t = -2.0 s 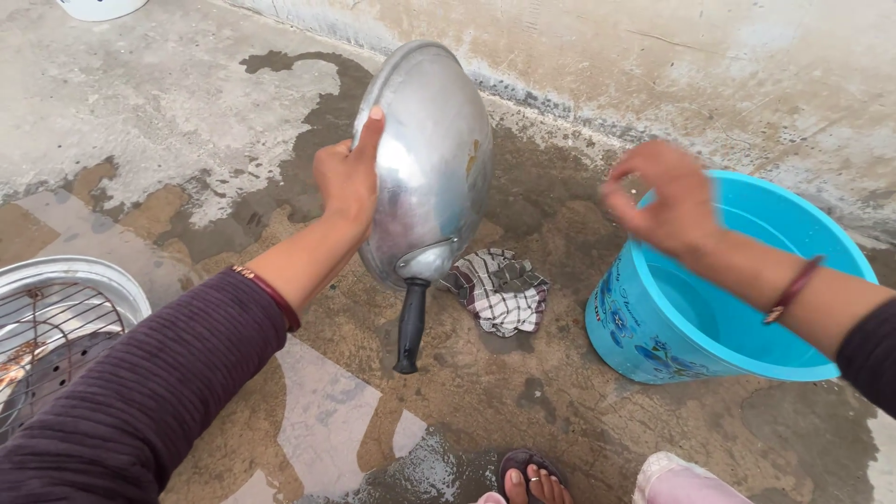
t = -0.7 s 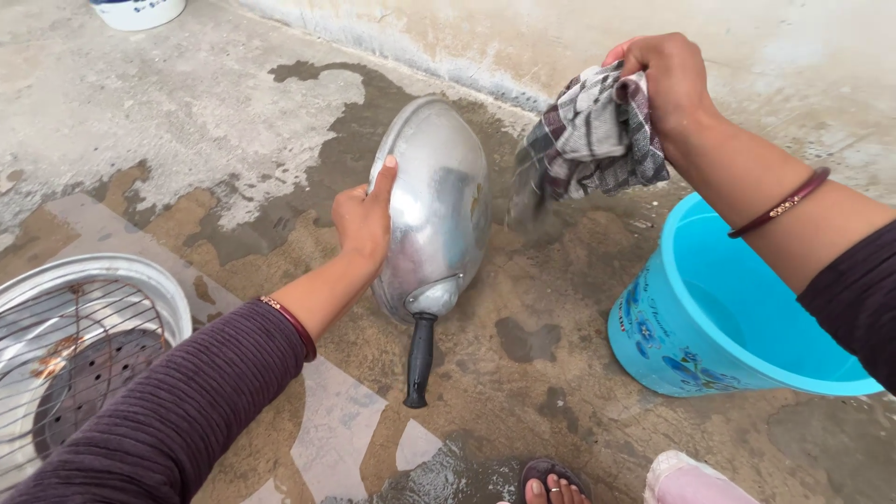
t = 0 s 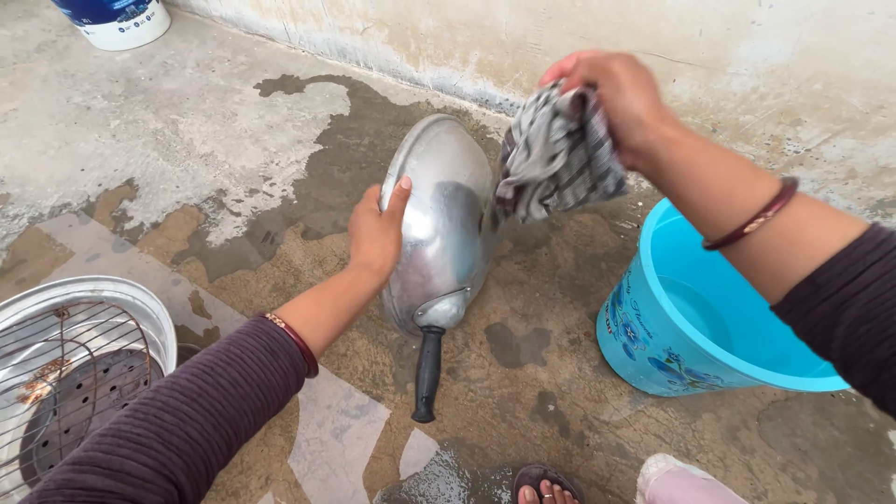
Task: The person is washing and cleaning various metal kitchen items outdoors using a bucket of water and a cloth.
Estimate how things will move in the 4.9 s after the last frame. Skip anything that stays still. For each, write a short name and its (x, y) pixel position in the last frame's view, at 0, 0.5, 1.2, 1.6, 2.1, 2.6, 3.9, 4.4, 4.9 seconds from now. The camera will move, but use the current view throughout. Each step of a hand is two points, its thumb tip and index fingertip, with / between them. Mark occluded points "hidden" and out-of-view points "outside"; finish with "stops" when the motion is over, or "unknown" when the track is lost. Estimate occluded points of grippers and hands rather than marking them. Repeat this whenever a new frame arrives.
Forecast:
domed metal lid with black handle: (438, 227) (441, 251) (417, 240) (415, 230) (416, 229) (422, 222) (426, 220) (423, 224) (435, 219)
checkered cloth: (557, 154) (468, 202) (423, 203) (423, 204) (422, 212) (423, 213) (423, 228) (419, 229) (412, 238)
steel tumbler: hidden hidden hidden hidden hidden hidden (697, 108) (504, 129) (545, 118)
left hand: (410, 183)/(409, 215) (420, 142)/(434, 168) (387, 165)/(377, 171) (381, 164)/(360, 175) (378, 161)/(376, 179) (384, 162)/(375, 178) (390, 158)/(391, 175) (388, 162)/(393, 174) (391, 167)/(398, 181)
right hand: (576, 85)/(553, 87) (462, 157)/(445, 150) (667, 233)/(664, 252) (630, 330)/(633, 301) (644, 335)/(660, 344) (641, 333)/(642, 321) (677, 130)/(719, 72) (505, 169)/(504, 103) (542, 155)/(547, 91)

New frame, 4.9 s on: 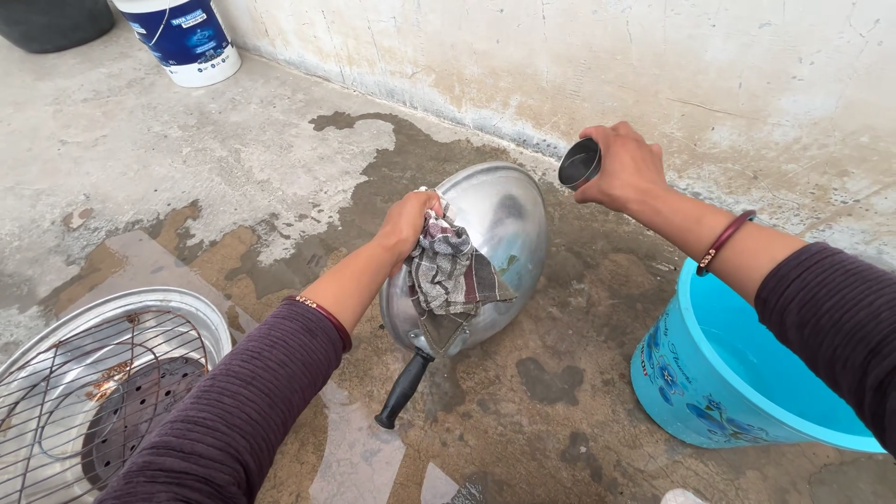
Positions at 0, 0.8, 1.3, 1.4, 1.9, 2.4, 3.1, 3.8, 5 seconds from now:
domed metal lid with black handle: (473, 256) (482, 259) (497, 274) (498, 278) (504, 282) (496, 278) (509, 281) (509, 294) (438, 195)
checkered cloth: (451, 273) (407, 270) (408, 274) (410, 274) (418, 277) (406, 271) (421, 281) (462, 279) (631, 126)
steel tumbler: (582, 165) (612, 192) (563, 188) (557, 198) (599, 204) (583, 218) hidden hidden (756, 378)
left hand: (434, 206)/(440, 220) (434, 217)/(413, 200) (430, 228)/(420, 200) (433, 229)/(425, 200) (443, 229)/(434, 200) (429, 227)/(418, 202) (448, 232)/(434, 203) (504, 195)/(463, 226) (381, 118)/(369, 158)
right hand: (578, 199)/(584, 140) (599, 201)/(613, 162) (567, 227)/(561, 160) (562, 235)/(553, 171) (605, 236)/(598, 177) (588, 250)/(572, 192) (726, 254)/(714, 232) (469, 263)/(498, 158) (710, 71)/(718, 84)

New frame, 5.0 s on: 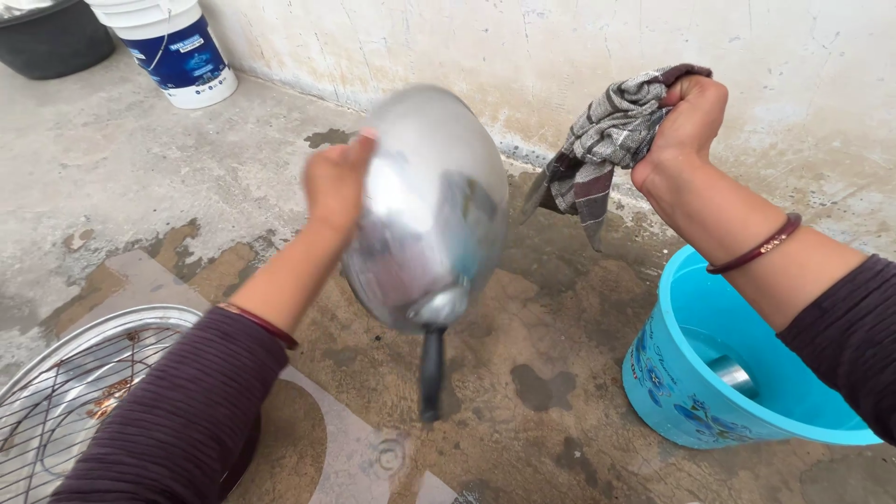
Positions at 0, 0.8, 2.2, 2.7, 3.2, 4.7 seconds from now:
domed metal lid with black handle: (424, 210) (310, 166) outside outside outside outside
checkered cloth: (605, 140) (308, 89) outside outside (99, 71) outside
left hand: (369, 139)/(357, 177) outside/(209, 83) outside outside outside unknown
right hand: (674, 89)/(682, 100) outside outside outside (72, 13)/outside outside

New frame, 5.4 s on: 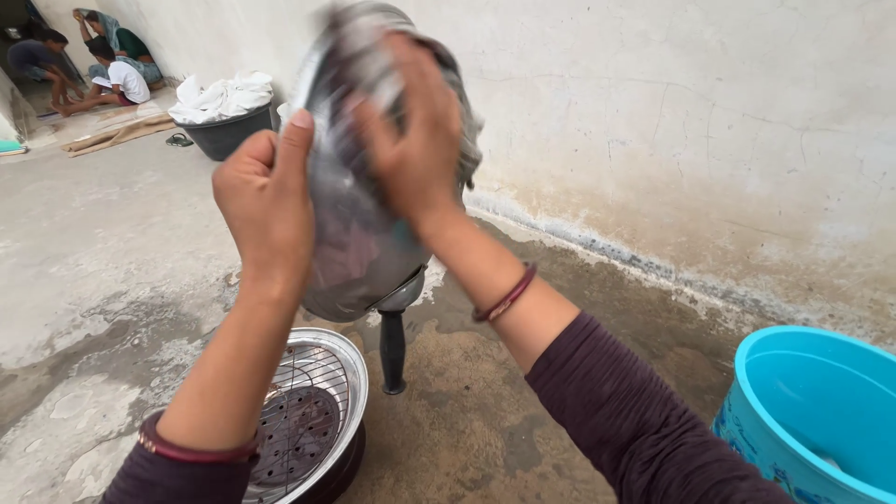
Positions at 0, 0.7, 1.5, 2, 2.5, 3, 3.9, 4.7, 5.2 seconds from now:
domed metal lid with black handle: (364, 196) (371, 165) (338, 174) (348, 207) (355, 190) (297, 156) (348, 228) (336, 155) (377, 211)
checkered cloth: (385, 84) (486, 126) (340, 116) (341, 128) (481, 143) (382, 186) (386, 121) (381, 178) (435, 108)
left hand: (299, 118)/(291, 185) (255, 113)/(264, 171) (255, 124)/(281, 171) (268, 128)/(279, 184) (249, 129)/(266, 157) (148, 88)/(194, 102) (296, 133)/(292, 198) (230, 93)/(254, 147) (350, 154)/(327, 205)
right hand: (371, 94)/(402, 40) (498, 107)/(467, 111) (317, 147)/(325, 68) (305, 170)/(312, 91) (486, 129)/(458, 128) (348, 196)/(395, 142) (344, 131)/(376, 74) (356, 183)/(404, 132) (439, 79)/(426, 72)

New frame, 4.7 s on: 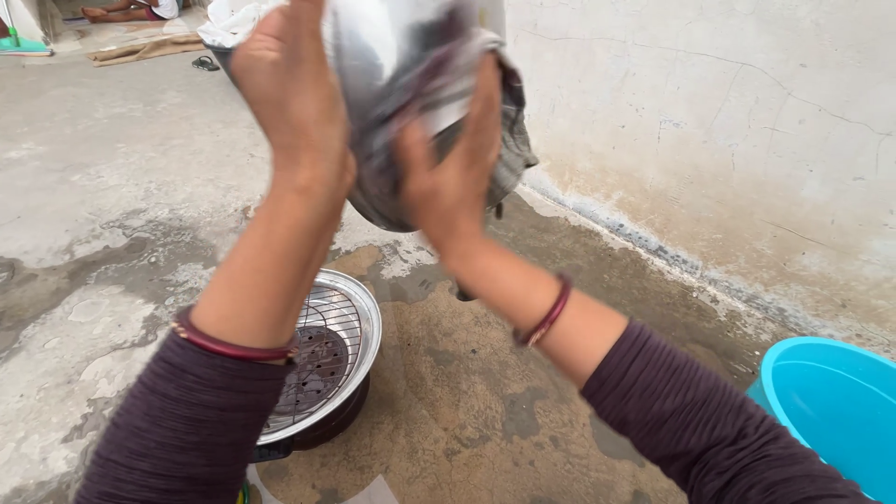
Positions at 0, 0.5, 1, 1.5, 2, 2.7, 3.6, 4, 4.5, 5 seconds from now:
domed metal lid with black handle: (406, 77) (442, 146) (411, 84) (405, 28) (458, 142) (457, 122) (452, 154) (450, 154) (376, 172) (467, 231)
checkered cloth: (448, 112) (512, 44) (516, 133) (441, 117) (563, 18) (623, 74) (607, 65) (590, 69) (442, 146) (449, 154)
left hand: outside/(319, 54) (424, 76)/(390, 131) (300, 5)/(319, 55) outside/(338, 60) (442, 81)/(400, 146) (361, 35)/(344, 96) (288, 101)/(350, 166) (336, 117)/(381, 154) (324, 135)/(338, 150) (382, 161)/(393, 163)
right hand: (423, 112)/(479, 64) (525, 8)/(509, 0) (542, 113)/(498, 110) (373, 175)/(388, 92) (523, 15)/outside (624, 69)/(586, 68) (596, 62)/(589, 98) (580, 73)/(584, 103) (448, 131)/(427, 169) (420, 165)/(467, 106)

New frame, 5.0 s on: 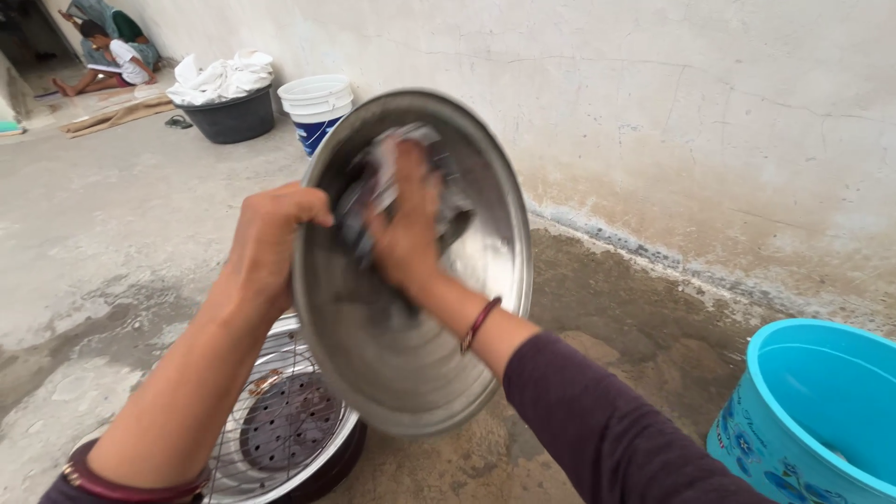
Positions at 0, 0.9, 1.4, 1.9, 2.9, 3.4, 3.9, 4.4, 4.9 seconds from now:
domed metal lid with black handle: (413, 263) (390, 282) (354, 253) (381, 256) (390, 280) (405, 294) (371, 255) (393, 279) (374, 283)
checkered cloth: (392, 189) (440, 161) (441, 243) (361, 222) (391, 280) (397, 169) (386, 304) (379, 193) (321, 203)
left hand: (319, 208)/(332, 207) (284, 189)/(298, 180) (257, 193)/(270, 136) (295, 194)/(305, 136) (312, 211)/(328, 156) (319, 204)/(340, 157) (292, 196)/(300, 138) (304, 203)/(318, 152) (306, 190)/(316, 142)
right hand: (366, 203)/(404, 143) (410, 192)/(418, 128) (414, 270)/(418, 217) (349, 228)/(372, 177) (376, 313)/(392, 254) (397, 198)/(389, 136) (375, 322)/(388, 281) (363, 220)/(383, 163) (323, 239)/(334, 163)

